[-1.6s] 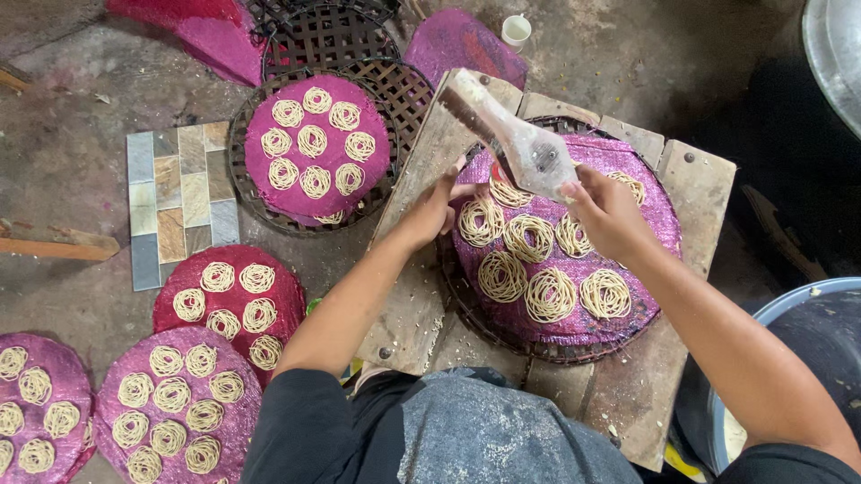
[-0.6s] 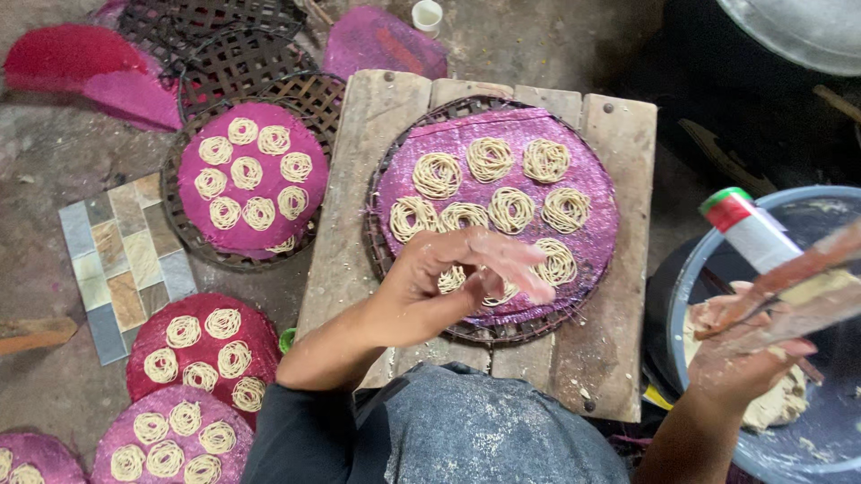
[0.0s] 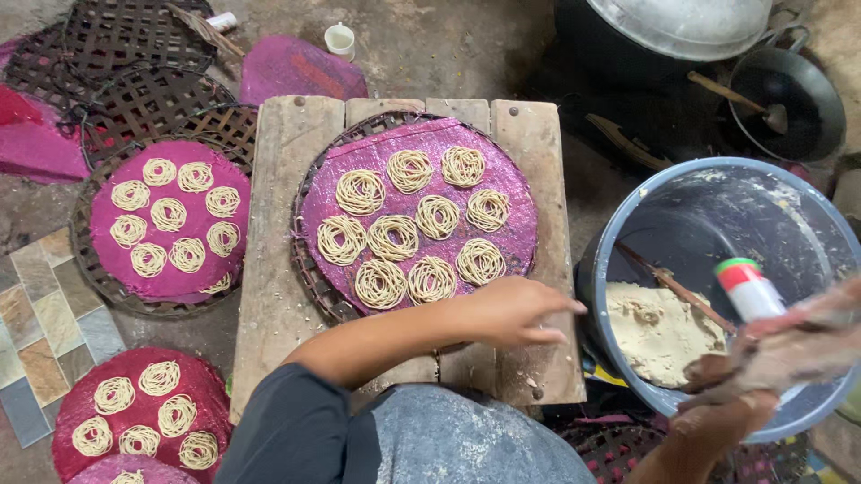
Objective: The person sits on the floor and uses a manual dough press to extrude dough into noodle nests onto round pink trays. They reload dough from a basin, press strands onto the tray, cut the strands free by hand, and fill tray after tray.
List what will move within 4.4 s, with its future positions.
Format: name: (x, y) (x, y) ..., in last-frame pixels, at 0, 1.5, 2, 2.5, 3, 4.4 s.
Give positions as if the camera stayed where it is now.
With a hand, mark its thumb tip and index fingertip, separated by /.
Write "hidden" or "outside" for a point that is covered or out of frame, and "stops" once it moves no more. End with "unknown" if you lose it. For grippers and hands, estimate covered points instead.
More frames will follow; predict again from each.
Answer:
wooden dough press: (787, 352) (525, 138) stops
round pink mat with ten noodle nests: (417, 218) (417, 218) (431, 223) (429, 227) (427, 230) (266, 179)
left hand: (563, 342)/(584, 308) (314, 244)/(300, 225) (335, 164)/(330, 146) (351, 157)/(339, 150) (353, 165)/(337, 152) (50, 216)/(34, 213)
right hand: (772, 386)/(740, 359) (540, 227)/(551, 210) (530, 245)/(540, 233) (526, 255)/(537, 250) (530, 262)/(540, 254) (367, 169)/(372, 158)

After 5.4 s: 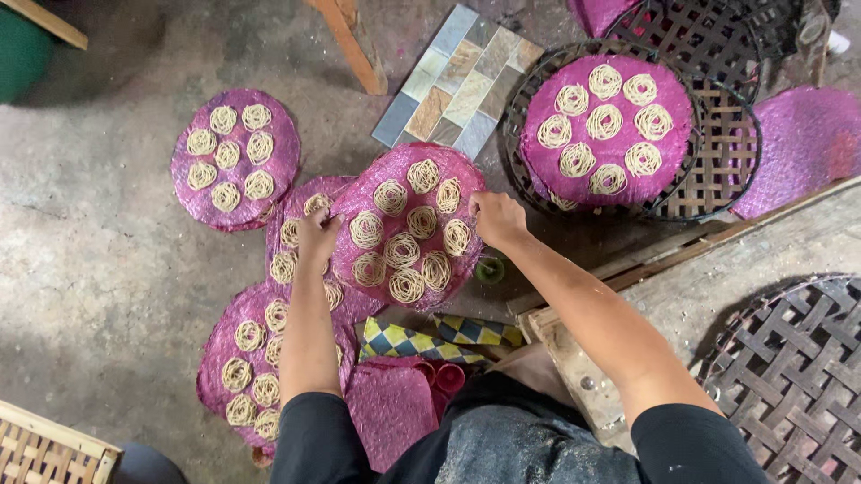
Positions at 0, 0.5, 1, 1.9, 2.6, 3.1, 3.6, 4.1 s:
round pink mat with ten noodle nests: (406, 226) (434, 155) stops
dark woven bamboo tray: (800, 390) (800, 390) (800, 390) (774, 432) (777, 444) outside stops
left hand: (351, 206)/(345, 217) (337, 113)/(330, 108) (661, 195)/(646, 179) outside (840, 396)/outside (812, 378)/(860, 373) (805, 368)/(854, 362) (799, 368)/(852, 363)
right hand: (473, 207)/(465, 208) (534, 157)/(540, 122) (797, 342)/(813, 307) outside outside outside outside outside

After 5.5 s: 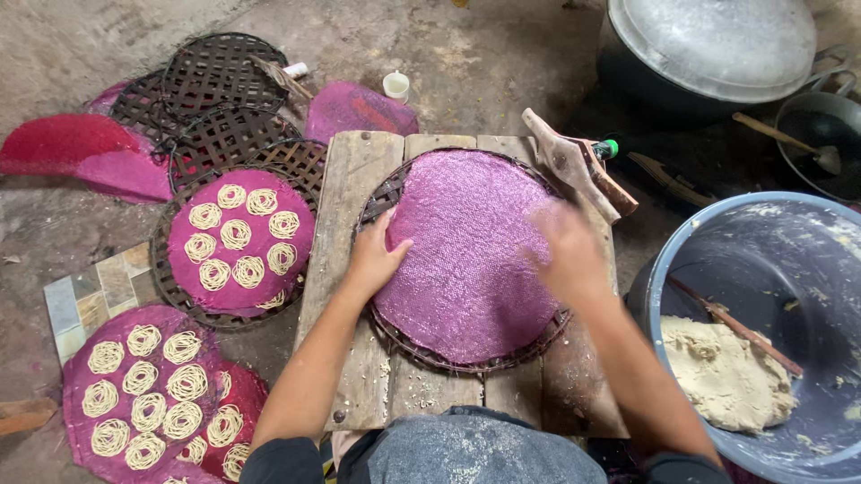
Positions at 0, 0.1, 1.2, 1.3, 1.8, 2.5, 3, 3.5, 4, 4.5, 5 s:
wooden dough press: (579, 165) (579, 165) (459, 428) (469, 426) (464, 337) (423, 263) (452, 249) (529, 294) (563, 286) (664, 293) (672, 291)
wooden dough spatula: (737, 328) (737, 328) (737, 328) (737, 328) (737, 328) (737, 328) (737, 328) (737, 328) (722, 331) (734, 357) (683, 379)
left hand: (409, 243)/(393, 205) (404, 240)/(386, 206) (446, 428)/(466, 390) (440, 413)/(463, 383) (415, 347)/(448, 335) (442, 286)/(425, 257) (474, 262)/(441, 218) (542, 314)/(537, 276) (568, 317)/(560, 300) (662, 334)/(662, 312) (667, 331)/(670, 319)
right hand: (518, 251)/(530, 213) (548, 217)/(571, 175) (524, 428)/(532, 388) (531, 436)/(551, 401) (580, 300)/(572, 292) (502, 271)/(511, 246) (508, 288)/(497, 258) (581, 334)/(552, 314) (749, 358)/(748, 351) (765, 384)/(759, 388) (698, 393)/(687, 385)

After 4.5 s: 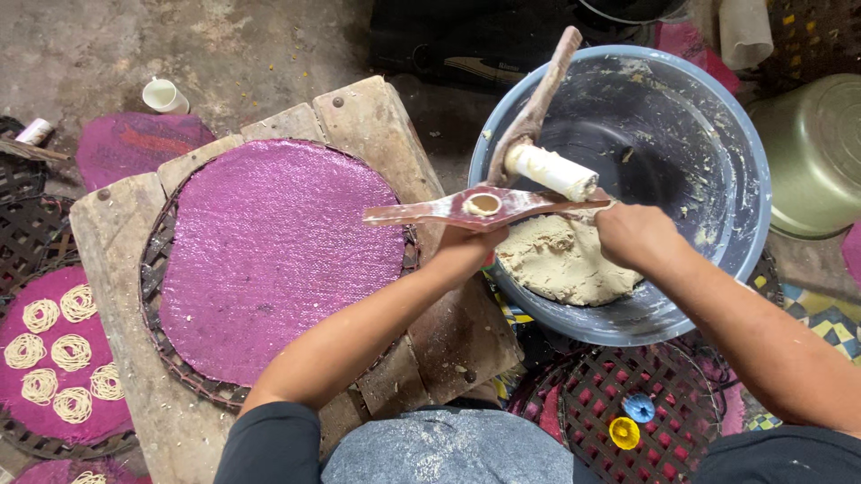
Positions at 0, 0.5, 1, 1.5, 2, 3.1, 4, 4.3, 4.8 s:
wooden dough press: (500, 188) (508, 182) (353, 225) (265, 256) (176, 232) (345, 261) (242, 276) (227, 307) (225, 282)
wooden dough spatula: (587, 215) (554, 257) (485, 228) (288, 264) (256, 266) (507, 277) stops
small scoop of dough: hidden hidden (421, 216) (240, 275) (201, 247) hidden hidden hidden hidden
left hand: (509, 231)/(505, 207) (515, 224)/(516, 211) (386, 238)/(362, 196) (286, 272)/(261, 227) (197, 251)/(117, 217) (351, 332)/(378, 290) (249, 344)/(233, 270) outside/(25, 237) (46, 290)/(58, 279)
right hand: (614, 229)/(613, 233) (568, 263)/(561, 259) (528, 236)/(505, 236) (336, 261)/(302, 244) (317, 288)/(295, 263) (343, 232)/(331, 106) (299, 278)/(301, 282) (312, 258)/(338, 314) (283, 261)/(326, 284)

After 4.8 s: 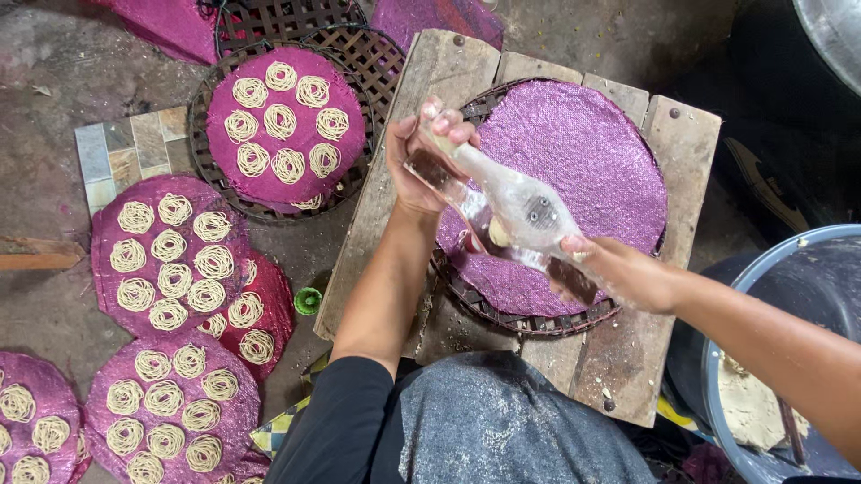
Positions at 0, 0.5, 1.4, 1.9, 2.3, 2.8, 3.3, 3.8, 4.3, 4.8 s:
wooden dough press: (518, 215) (524, 210) (552, 188) (531, 178) (506, 158) (508, 154) (519, 127) (556, 118) (540, 94) (535, 84)
left hand: (411, 120)/(427, 120) (414, 110)/(436, 111) (466, 214)/(468, 176) (401, 76)/(455, 75) (397, 80)/(424, 82) (395, 71)/(426, 75) (457, 97)/(471, 117) (463, 144)/(466, 108) outside/(461, 8) outside
right hand: (574, 237)/(555, 269) (574, 231)/(566, 259) (595, 220)/(582, 228) (583, 184)/(557, 227) (550, 167)/(557, 217) (550, 158)/(557, 203) (561, 143)/(567, 145) (597, 140)/(583, 155) (582, 117)/(578, 146) (574, 103)/(566, 132)

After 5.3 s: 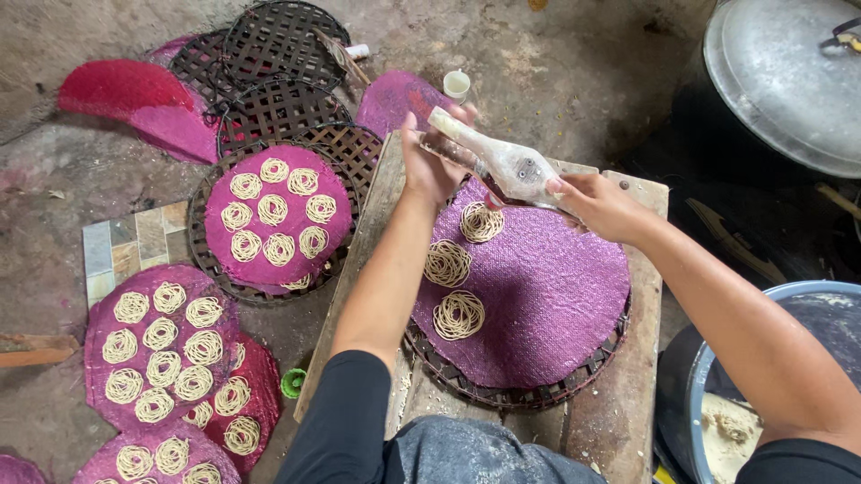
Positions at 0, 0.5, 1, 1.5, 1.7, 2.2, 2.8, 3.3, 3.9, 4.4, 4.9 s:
wooden dough press: (514, 172) (531, 158) (534, 249) (535, 239) (514, 239) (538, 232) (583, 233) (686, 347) (676, 334) (562, 307) outside
left hand: (412, 106)/(468, 108) (475, 179)/(473, 156) (424, 169)/(455, 190) (431, 168)/(458, 187) (415, 163)/(440, 185) (453, 166)/(506, 176) (468, 280)/(479, 235) (421, 341)/(391, 303) (428, 222)/(453, 184) (407, 338)/(381, 268) outside/(545, 475)
right hand: (546, 181)/(554, 182) (555, 175)/(562, 168) (578, 257)/(576, 283) (570, 253)/(578, 251) (550, 257)/(557, 256) (579, 247)/(582, 246) (615, 271)/(592, 260) (692, 405)/(635, 371) (671, 367)/(629, 336) (562, 374)/(558, 355) outside

